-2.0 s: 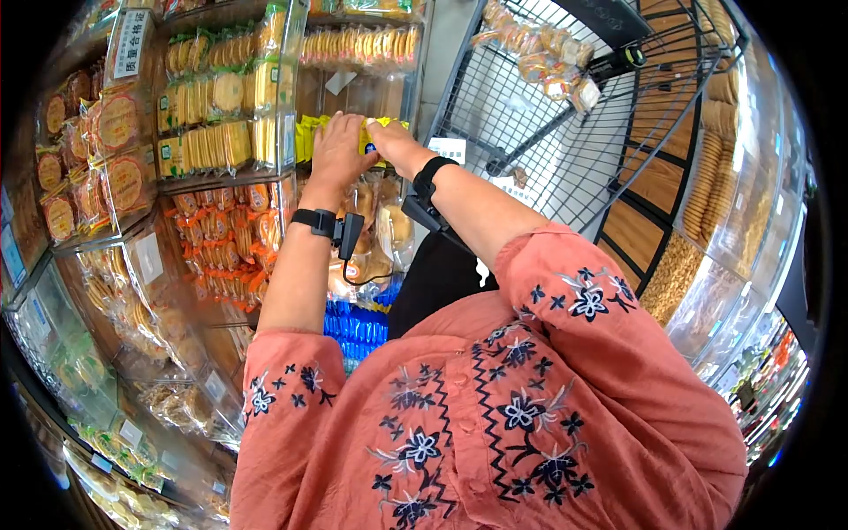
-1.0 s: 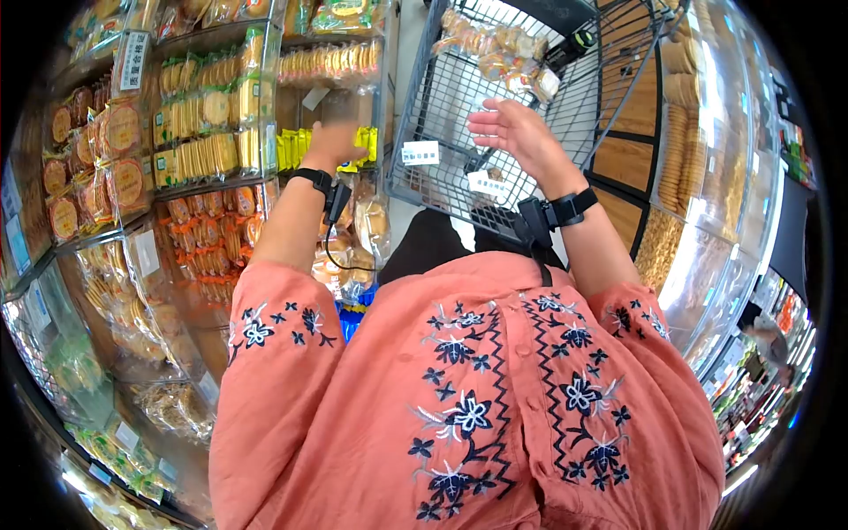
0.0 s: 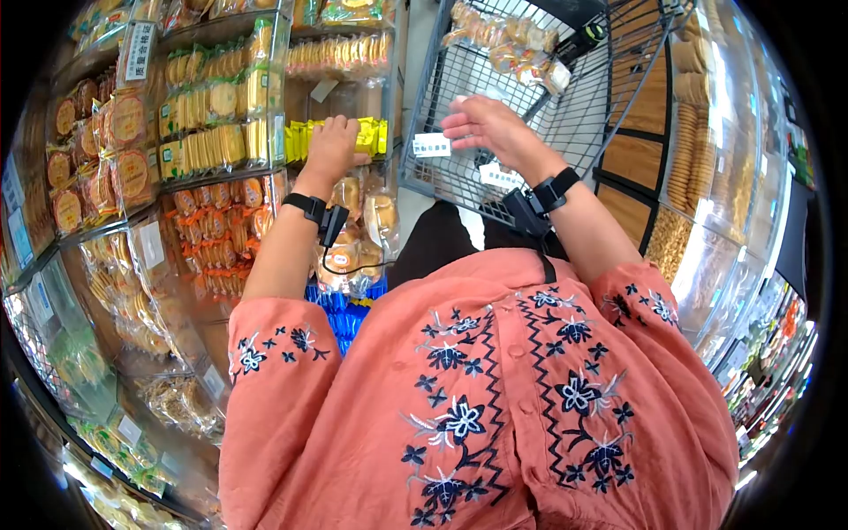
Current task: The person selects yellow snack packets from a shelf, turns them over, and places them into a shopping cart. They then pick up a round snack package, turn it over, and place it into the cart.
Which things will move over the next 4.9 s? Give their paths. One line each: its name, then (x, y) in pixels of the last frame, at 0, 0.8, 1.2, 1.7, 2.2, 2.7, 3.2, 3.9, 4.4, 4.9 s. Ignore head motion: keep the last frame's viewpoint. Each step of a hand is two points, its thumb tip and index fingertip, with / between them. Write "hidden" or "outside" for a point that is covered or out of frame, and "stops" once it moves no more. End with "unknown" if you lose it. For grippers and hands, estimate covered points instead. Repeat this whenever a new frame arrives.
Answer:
yellow snack packet: hidden (401, 112) (423, 112) (426, 112) (429, 110) (412, 79) (407, 78) (412, 84) (447, 98) (447, 110)
left hand: (363, 157)/(356, 128) (375, 104)/(361, 88) (355, 146)/(356, 121) (364, 147)/(363, 127) (373, 139)/(373, 121) (386, 134)/(384, 115) (407, 131)/(398, 126) (406, 120)/(396, 117) (405, 124)/(396, 124) (406, 133)/(394, 135)
right hand: (459, 101)/(451, 108) (403, 111)/(403, 109) (427, 107)/(425, 109) (429, 107)/(426, 110) (439, 106)/(431, 107) (414, 74)/(415, 74) (409, 71)/(412, 71) (415, 78)/(411, 75) (456, 90)/(449, 84) (456, 104)/(451, 100)

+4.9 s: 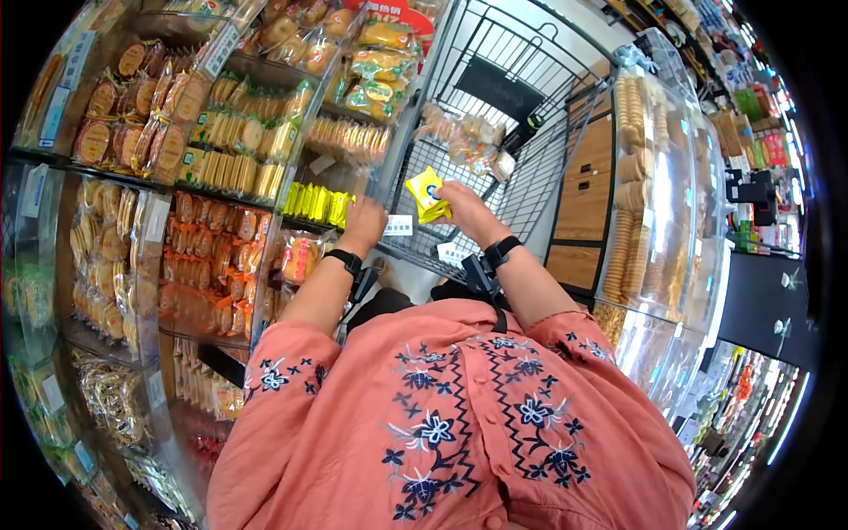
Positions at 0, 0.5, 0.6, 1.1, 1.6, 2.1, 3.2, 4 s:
yellow snack packet: (428, 195) (413, 197) (410, 196) (412, 199) (412, 200) (390, 200) (357, 211) (357, 217)
yellow snack packet: hidden hidden hidden hidden hidden (385, 190) (349, 195) (342, 203)
left hand: (388, 213)/(377, 213) (343, 201)/(345, 187) (348, 207)/(348, 187) (348, 206)/(352, 195) (334, 204)/(339, 194) (328, 207)/(336, 191) (338, 191)/(334, 201) (345, 196)/(338, 197)
right hand: (437, 190)/(432, 188) (421, 192)/(418, 190) (418, 192)/(416, 191) (420, 194)/(417, 192) (420, 195)/(419, 194) (393, 195)/(390, 197) (351, 200)/(361, 199) (350, 211)/(361, 205)

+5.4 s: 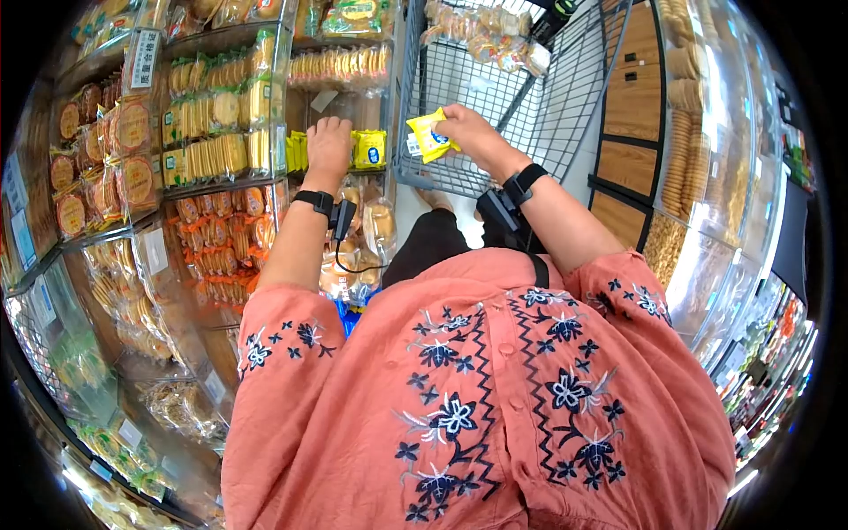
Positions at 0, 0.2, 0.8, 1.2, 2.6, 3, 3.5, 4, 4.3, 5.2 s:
yellow snack packet: (432, 135) (433, 136) (437, 141) (440, 145) (420, 143) (363, 142) (365, 148) (354, 141) (353, 136) hidden
left hand: (350, 139)/(348, 129) (366, 141)/(365, 118) (381, 152)/(370, 125) (377, 160)/(369, 128) (403, 144)/(404, 137) (356, 144)/(351, 143) (361, 152)/(347, 148) (350, 141)/(341, 142) (347, 138)/(338, 140) (379, 163)/(380, 129)
right hand: (432, 127)/(430, 123) (433, 126)/(431, 122) (438, 130)/(436, 129) (440, 135)/(438, 133) (432, 135)/(431, 134) (447, 130)/(445, 129) (461, 130)/(456, 132) (486, 123)/(481, 125) (497, 119)/(491, 121) (580, 126)/(569, 126)

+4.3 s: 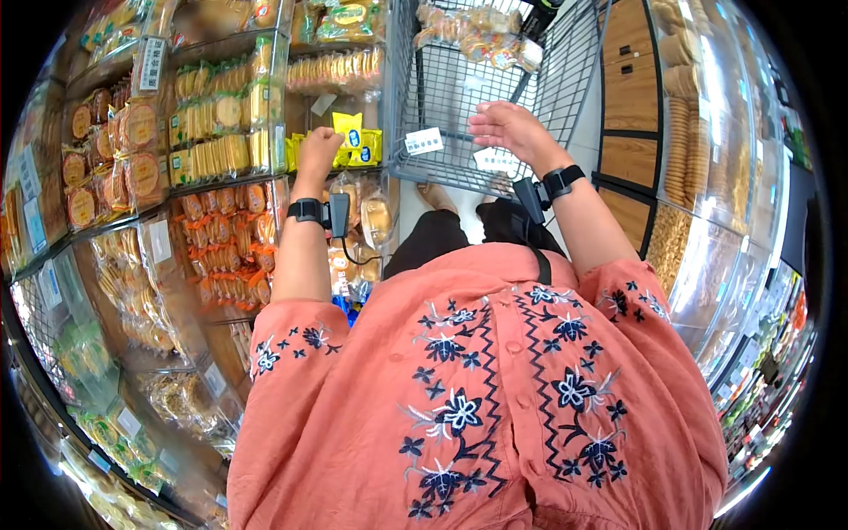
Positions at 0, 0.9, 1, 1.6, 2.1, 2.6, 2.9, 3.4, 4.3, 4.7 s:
left hand: (342, 136)/(335, 138) (375, 159)/(375, 127) (370, 156)/(370, 126) (372, 193)/(348, 179) (399, 320)/(388, 320) (415, 358)/(424, 362) (415, 368)/(421, 366) (438, 365)/(445, 367) (440, 377)/(449, 376) (454, 367)/(462, 364)
right hand: (483, 106)/(479, 110) (566, 108)/(556, 110) (570, 112)/(561, 114) (579, 97)/(571, 100) (491, 111)/(483, 114) (398, 148)/(398, 142) (350, 147)/(350, 124) (338, 150)/(329, 122) (340, 146)/(327, 121) (339, 151)/(330, 128)

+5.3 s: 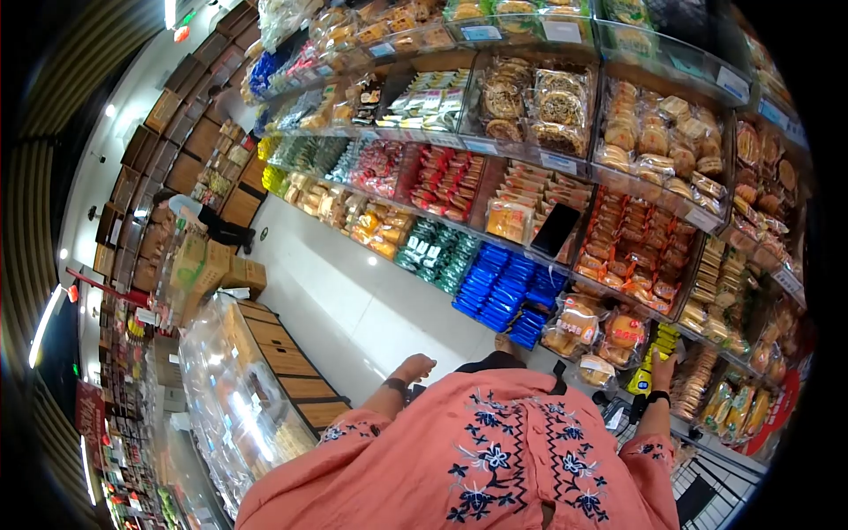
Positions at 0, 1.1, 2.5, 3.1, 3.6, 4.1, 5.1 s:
wire shopping cart: (689, 477) (689, 477) (637, 503) outside outside outside outside
left hand: (434, 363)/(431, 371) (462, 299)/(460, 300) (513, 294)/(517, 286) (570, 369)/(574, 361) (619, 463)/(629, 453) (642, 439)/(649, 429) (687, 494)/(694, 500)
right hand: (655, 349)/(673, 351) (675, 363)/(680, 363) (577, 451)/(579, 454) (572, 480)/(576, 476) (576, 481)/(582, 476) (595, 486)/(604, 482) (609, 490)/(613, 487)

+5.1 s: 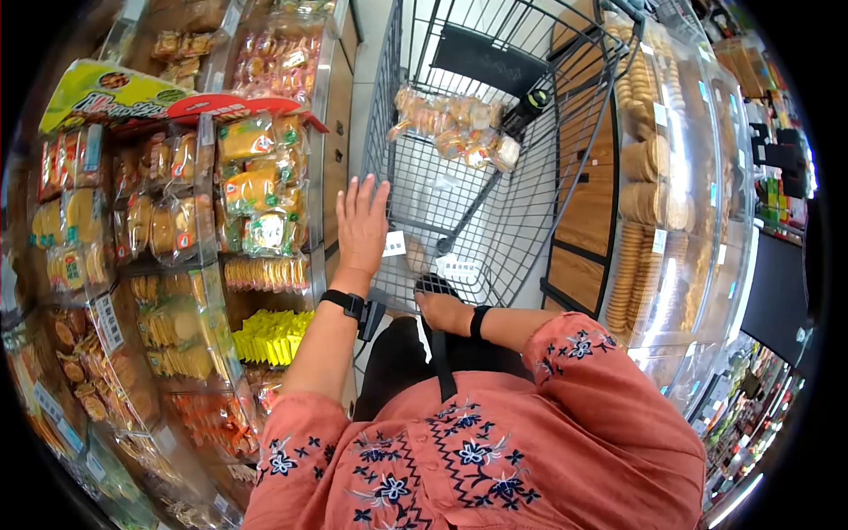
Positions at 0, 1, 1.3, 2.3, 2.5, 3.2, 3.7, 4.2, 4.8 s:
wire shopping cart: (477, 148) (446, 126) (433, 123) (425, 142) (397, 159) stops
round snack in clear wrapper: (400, 127) (400, 127) (369, 127) (393, 162) (387, 192) (254, 377) (240, 411) (245, 429) (242, 442)
left hand: (380, 211)/(384, 188) (362, 216)/(366, 202) (356, 219)/(357, 206) (340, 222)/(340, 215) (323, 250)/(316, 233) (258, 386)/(261, 371) (242, 422)/(242, 408) (247, 443)/(249, 428) (250, 453)/(249, 438)
right hand: (426, 311)/(422, 302) (390, 139)/(391, 115) (376, 135)/(373, 113) (406, 164)/(400, 158) (403, 193)/(394, 187) (249, 363)/(255, 355) (242, 408)/(245, 397) (238, 421)/(242, 413) (233, 432)/(238, 427)

